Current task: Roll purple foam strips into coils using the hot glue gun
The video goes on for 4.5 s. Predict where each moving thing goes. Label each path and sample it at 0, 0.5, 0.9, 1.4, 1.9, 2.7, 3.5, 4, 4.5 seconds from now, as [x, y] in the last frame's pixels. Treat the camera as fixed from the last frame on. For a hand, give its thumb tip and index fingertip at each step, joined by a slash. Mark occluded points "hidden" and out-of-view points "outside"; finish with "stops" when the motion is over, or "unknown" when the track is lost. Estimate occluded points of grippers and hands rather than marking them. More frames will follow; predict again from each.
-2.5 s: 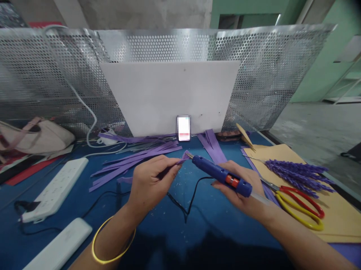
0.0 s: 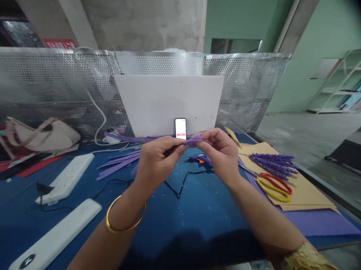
long purple foam strip: [191, 141] [194, 144] [199, 144] [198, 145] [196, 149] [195, 150] [194, 145] [196, 151] [195, 146]
left hand: [187, 145]/[192, 144] [191, 149]/[192, 150] [193, 150]/[195, 152] [193, 151]/[195, 153] [193, 151]/[195, 153] [193, 151]/[195, 154] [190, 148]/[191, 153] [194, 152]/[196, 155] [190, 149]/[191, 153]
right hand: [196, 142]/[201, 140] [194, 145]/[199, 145] [192, 146]/[198, 140] [195, 143]/[200, 138] [202, 137]/[204, 135] [195, 143]/[198, 148] [208, 133]/[208, 137] [196, 144]/[198, 149] [221, 128]/[223, 145]

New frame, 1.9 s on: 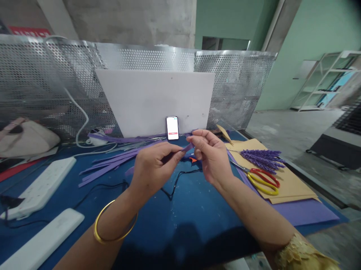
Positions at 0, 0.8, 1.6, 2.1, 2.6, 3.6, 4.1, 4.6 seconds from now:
long purple foam strip: [187, 149] [185, 150] [185, 145] [186, 151] [185, 146] [176, 230] [172, 234] [165, 248]
left hand: [183, 152]/[185, 154] [183, 152]/[185, 154] [180, 148]/[181, 153] [184, 152]/[186, 155] [180, 149]/[182, 153] [184, 154]/[188, 157] [191, 180]/[189, 176] [195, 184]/[194, 185]
right hand: [192, 136]/[195, 133] [185, 143]/[189, 148] [198, 132]/[199, 136] [186, 144]/[188, 149] [212, 126]/[214, 144] [214, 149]/[215, 162] [200, 158]/[198, 165] [191, 172]/[190, 172]

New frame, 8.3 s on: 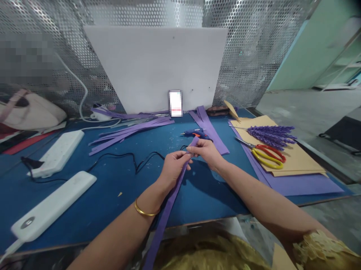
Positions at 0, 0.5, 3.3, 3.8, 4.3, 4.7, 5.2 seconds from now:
long purple foam strip: [173, 195] [174, 196] [179, 194] [193, 151] outside [175, 195] [173, 193]
right hand: [186, 147]/[191, 149] [195, 135]/[196, 142] [189, 141]/[189, 149] [189, 142]/[190, 150] [191, 139]/[191, 147] [194, 136]/[192, 142] [195, 138]/[197, 140]

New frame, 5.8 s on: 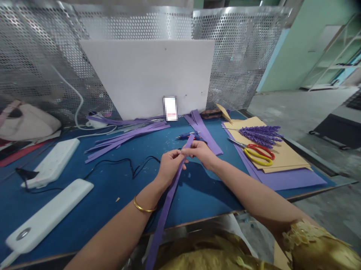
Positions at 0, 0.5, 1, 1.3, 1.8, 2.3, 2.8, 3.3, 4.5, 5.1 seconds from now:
right hand: [182, 145]/[185, 149] [191, 135]/[191, 141] [188, 140]/[190, 143] [188, 135]/[187, 144] [186, 142]/[191, 144] [183, 144]/[188, 148] [191, 133]/[189, 142] [186, 142]/[189, 144] [184, 145]/[191, 148] [192, 132]/[192, 140]

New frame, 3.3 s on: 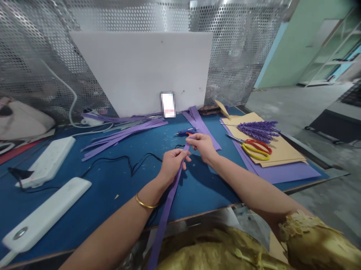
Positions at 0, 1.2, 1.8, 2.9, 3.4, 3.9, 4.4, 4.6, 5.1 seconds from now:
long purple foam strip: [171, 195] [171, 194] [172, 191] [173, 193] [173, 193] [175, 189] [170, 199] [173, 196] [179, 190]
left hand: [190, 151]/[191, 155] [190, 150]/[190, 156] [189, 151]/[190, 155] [192, 152]/[193, 157] [188, 149]/[189, 155] [192, 151]/[192, 157] [191, 147]/[191, 156] [192, 149]/[193, 158] [197, 157]/[198, 164]
right hand: [185, 138]/[188, 141] [183, 141]/[190, 145] [191, 128]/[191, 136] [194, 127]/[194, 134] [186, 134]/[189, 142] [194, 128]/[199, 136] [181, 143]/[184, 150] [186, 137]/[192, 145] [200, 123]/[205, 131]

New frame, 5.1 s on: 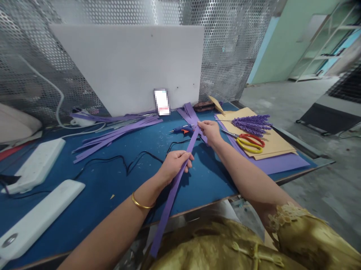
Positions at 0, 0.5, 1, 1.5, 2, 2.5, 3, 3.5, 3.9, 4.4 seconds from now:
long purple foam strip: [175, 187] [173, 184] [176, 183] [170, 188] [171, 185] [170, 188] [169, 192] [172, 188] [172, 187] [170, 186]
left hand: [192, 153]/[193, 160] [187, 150]/[189, 156] [189, 148]/[191, 154] [186, 151]/[189, 155] [185, 149]/[187, 152] [186, 149]/[186, 153] [186, 148]/[187, 154] [184, 149]/[187, 153] [186, 149]/[188, 155] [184, 147]/[186, 154]
right hand: [194, 119]/[199, 128] [181, 132]/[189, 138] [186, 124]/[193, 133] [184, 129]/[187, 136] [173, 141]/[178, 145] [182, 134]/[186, 137] [178, 138]/[186, 143] [182, 130]/[187, 137] [183, 130]/[190, 136] [176, 137]/[185, 143]

